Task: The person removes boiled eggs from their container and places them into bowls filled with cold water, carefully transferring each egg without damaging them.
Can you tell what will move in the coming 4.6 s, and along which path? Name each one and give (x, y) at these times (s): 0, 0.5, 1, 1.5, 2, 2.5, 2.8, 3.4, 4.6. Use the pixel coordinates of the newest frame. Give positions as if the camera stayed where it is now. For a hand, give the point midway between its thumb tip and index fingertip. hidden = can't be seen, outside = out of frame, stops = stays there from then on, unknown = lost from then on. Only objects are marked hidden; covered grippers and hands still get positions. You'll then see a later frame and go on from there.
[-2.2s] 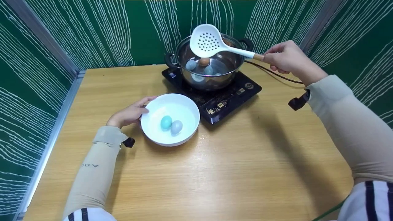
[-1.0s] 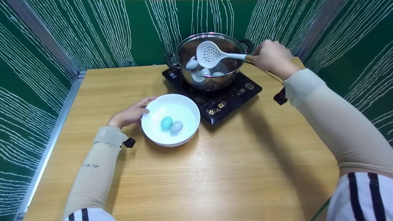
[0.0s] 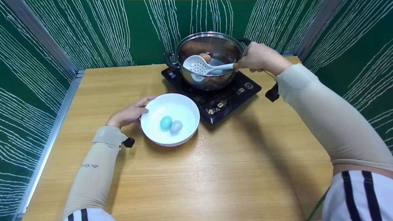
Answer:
white slotted spoon with wooden handle: (208, 68) (208, 68) (212, 64) (217, 61) (218, 59) (214, 60) (210, 63) (204, 75) (197, 111)
pale blue-grey egg: (190, 65) (189, 66) (196, 60) (206, 58) (206, 56) (202, 58) (198, 61) (190, 75) (177, 120)
right hand: (246, 68) (252, 67) (257, 66) (263, 65) (267, 62) (266, 64) (264, 66) (260, 75) (249, 104)

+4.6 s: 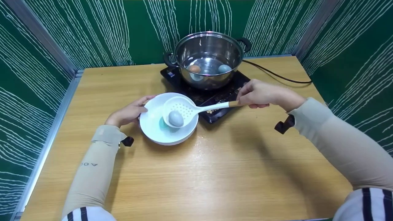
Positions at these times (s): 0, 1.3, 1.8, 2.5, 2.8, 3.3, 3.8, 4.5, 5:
white slotted spoon with wooden handle: (195, 110) (193, 102) (194, 82) (205, 55) (209, 48) (217, 45) (224, 46) (226, 49) (227, 52)
pale blue-grey egg: (176, 118) (167, 131) stops
right hand: (247, 103) (245, 99) (249, 85) (259, 66) (262, 61) (265, 56) (268, 54) (266, 53) (263, 54)

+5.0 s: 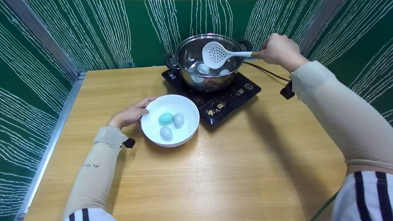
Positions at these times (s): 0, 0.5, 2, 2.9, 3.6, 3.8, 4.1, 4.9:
white slotted spoon with wooden handle: (227, 54) (220, 65) (210, 67) (222, 61) (221, 60) (218, 61) (213, 65) (204, 89)
pale blue-grey egg: (203, 69) hidden (193, 66) (206, 61) (204, 60) (201, 60) (196, 66) (188, 93)
right hand: (264, 56) (257, 62) (254, 65) (269, 62) (273, 59) (271, 61) (269, 65) (262, 86)

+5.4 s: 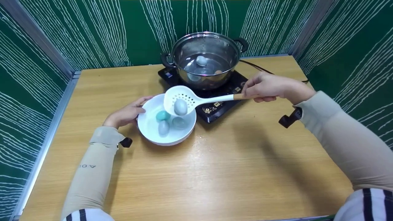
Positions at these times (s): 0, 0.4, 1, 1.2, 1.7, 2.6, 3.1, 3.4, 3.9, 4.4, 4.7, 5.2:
white slotted spoon with wooden handle: (197, 101) (194, 110) (193, 115) (193, 116) (192, 114) (192, 79) (202, 57) (209, 51) (219, 46) (223, 50) (223, 51) (222, 55)
pale blue-grey egg: (181, 107) (179, 117) (177, 127) (177, 130) (177, 133) (172, 132) stops
right hand: (252, 96) (248, 104) (243, 106) (243, 106) (243, 104) (247, 80) (257, 65) (263, 62) (268, 59) (270, 56) (269, 52) (266, 50)

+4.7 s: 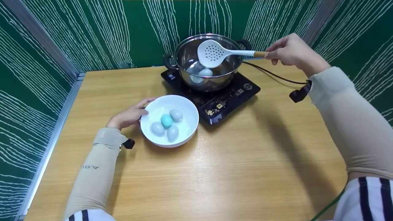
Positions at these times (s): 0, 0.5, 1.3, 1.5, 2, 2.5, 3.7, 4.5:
white slotted spoon with wooden handle: (225, 52) (224, 56) (216, 71) (214, 72) (210, 70) (213, 63) (218, 57) (206, 74)
pale blue-grey egg: (206, 73) (206, 73) (194, 70) (191, 69) (187, 68) (193, 58) (195, 52) (179, 72)
right hand: (272, 53) (270, 51) (261, 56) (259, 59) (258, 64) (261, 63) (272, 59) (266, 72)

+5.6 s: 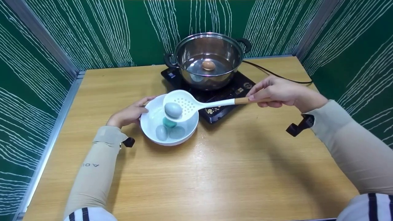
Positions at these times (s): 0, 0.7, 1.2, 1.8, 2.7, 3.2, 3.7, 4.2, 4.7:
white slotted spoon with wooden handle: (197, 106) (196, 118) (194, 118) (193, 102) (204, 58) (219, 46) (228, 44) (231, 44) (231, 47)
pale blue-grey egg: (173, 110) (174, 129) (174, 135) (177, 130) stops
right hand: (255, 99) (250, 106) (246, 106) (247, 95) (259, 70) (273, 60) (277, 54) (276, 51) (274, 50)

